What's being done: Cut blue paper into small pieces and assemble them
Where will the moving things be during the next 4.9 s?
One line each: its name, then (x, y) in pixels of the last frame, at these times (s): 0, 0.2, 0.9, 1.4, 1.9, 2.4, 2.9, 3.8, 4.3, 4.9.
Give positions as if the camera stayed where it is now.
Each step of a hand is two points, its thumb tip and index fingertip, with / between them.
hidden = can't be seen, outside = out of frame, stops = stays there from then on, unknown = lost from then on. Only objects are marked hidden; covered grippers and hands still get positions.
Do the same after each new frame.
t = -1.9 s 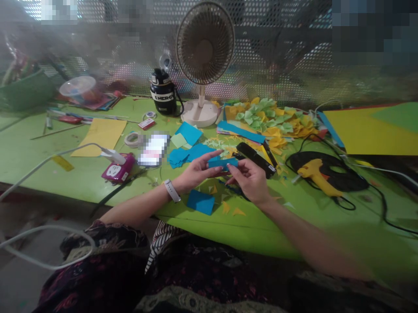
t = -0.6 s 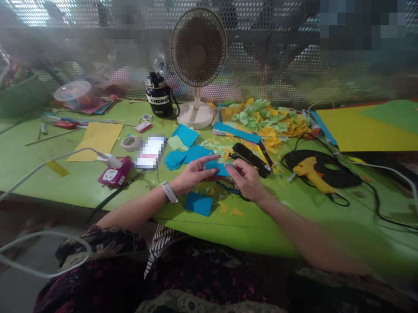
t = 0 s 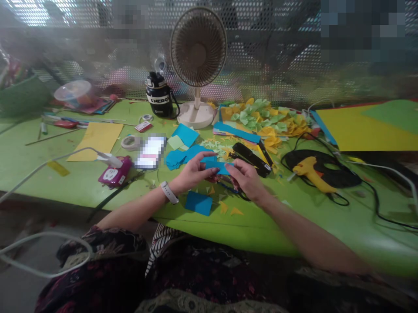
blue paper piece: (219, 168) (219, 167) (219, 160) (218, 161) (217, 175) (217, 168) (219, 169) (220, 170) (219, 177) (218, 172)
left hand: (220, 169)/(217, 156) (220, 169)/(217, 156) (211, 164)/(207, 147) (214, 159)/(207, 161) (216, 169)/(208, 168) (219, 175)/(216, 171) (221, 175)/(221, 173) (221, 174)/(220, 175) (223, 183)/(219, 184) (222, 179)/(216, 182)
right hand: (223, 167)/(231, 176) (219, 173)/(224, 177) (223, 168)/(233, 175) (219, 172)/(223, 179) (224, 177)/(215, 175) (223, 171)/(224, 173) (224, 170)/(226, 174) (223, 168)/(228, 170) (221, 172)/(228, 179) (219, 173)/(231, 182)

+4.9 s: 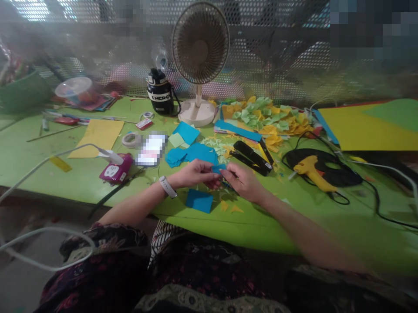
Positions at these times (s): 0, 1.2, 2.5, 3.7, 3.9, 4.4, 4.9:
blue paper piece: (219, 170) (206, 160) (210, 152) stops
black-handled scissors: (231, 186) (239, 182) (230, 172) stops
left hand: (223, 177)/(217, 180) (212, 154)/(204, 157) (212, 153)/(205, 161) (211, 151)/(205, 159) (212, 153)/(205, 160) (211, 152)/(207, 158) (209, 150)/(207, 155)
right hand: (220, 171)/(231, 180) (254, 190)/(254, 187) (221, 182)/(231, 174) (221, 177)/(234, 174) stops

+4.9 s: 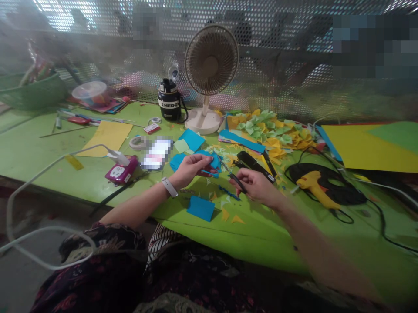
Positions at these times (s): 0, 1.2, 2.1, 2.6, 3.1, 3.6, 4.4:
blue paper piece: (214, 161) (211, 158) (212, 165) (213, 165) (216, 166) (205, 170) (210, 184)
black-handled scissors: (236, 179) (237, 172) (229, 188) (224, 195) (220, 198) stops
left hand: (214, 158)/(211, 163) (208, 150)/(206, 157) (212, 161)/(208, 157) (216, 168)/(212, 160) (217, 167)/(212, 159) (201, 151)/(199, 146) (182, 161)/(180, 153)
right hand: (225, 183)/(237, 184) (230, 179)/(241, 179) (235, 194)/(236, 191) (230, 200)/(231, 195) (223, 170)/(226, 172) (222, 168)/(226, 170) (230, 171)/(232, 175)

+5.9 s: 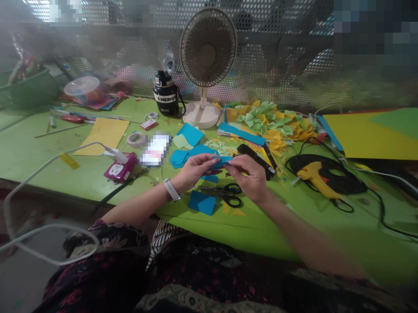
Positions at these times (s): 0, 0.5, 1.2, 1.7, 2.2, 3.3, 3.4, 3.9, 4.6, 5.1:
left hand: (218, 160)/(218, 160) (219, 160)/(218, 162) (223, 168)/(222, 163) (222, 166)/(221, 165) (222, 168)/(221, 165) (221, 167)/(218, 156) (221, 168)/(218, 157) (217, 168)/(217, 156) (217, 160)/(210, 166) (219, 167)/(218, 163)
right hand: (226, 167)/(223, 167) (223, 168)/(225, 169) (225, 163)/(232, 166) (224, 164)/(231, 168) (224, 164)/(231, 168) (221, 171)/(225, 175) (222, 172)/(225, 176) (229, 165)/(232, 172) (226, 169)/(224, 164) (225, 172)/(219, 174)

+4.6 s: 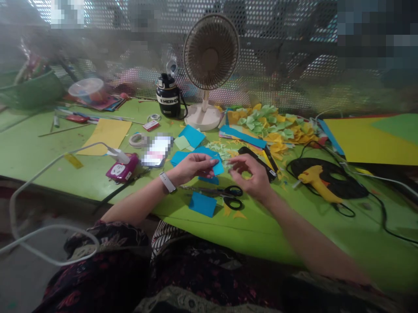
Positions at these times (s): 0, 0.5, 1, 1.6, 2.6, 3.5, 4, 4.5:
blue paper piece: (217, 166) (220, 167) (222, 167) (223, 167) (223, 168) (224, 173) (224, 169) (224, 167)
left hand: (219, 162)/(212, 167) (220, 169)/(219, 165) (221, 171)/(224, 157) (221, 173)/(223, 159) (220, 173)/(222, 161) (227, 173)/(221, 178) (225, 169)/(219, 176) (225, 169)/(217, 176)
right hand: (228, 172)/(226, 166) (226, 174)/(220, 176) (225, 168)/(227, 170) (225, 170)/(227, 172) (226, 170)/(228, 171) (225, 168)/(233, 176) stops

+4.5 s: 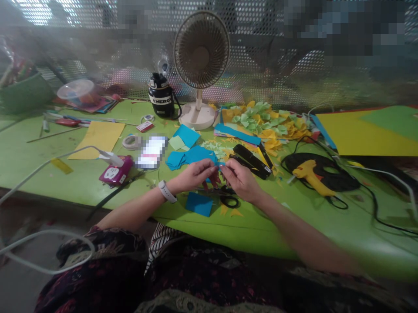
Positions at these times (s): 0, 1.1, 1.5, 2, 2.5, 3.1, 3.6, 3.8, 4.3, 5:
black-handled scissors: (219, 194) (219, 191) (229, 169) (232, 161) (226, 172) stops
blue paper piece: (219, 165) (205, 160) (201, 156) (196, 147) (207, 153) stops
left hand: (220, 168)/(213, 175) (208, 152)/(202, 155) (203, 145)/(198, 151) (201, 142)/(197, 149) (209, 150)/(205, 155) stops
right hand: (219, 166)/(227, 175) (232, 194)/(230, 192) (239, 179)/(239, 174) (227, 172)/(237, 164) (216, 180)/(225, 172) (216, 181)/(225, 173) (216, 178)/(226, 173) (216, 177)/(227, 173) stops

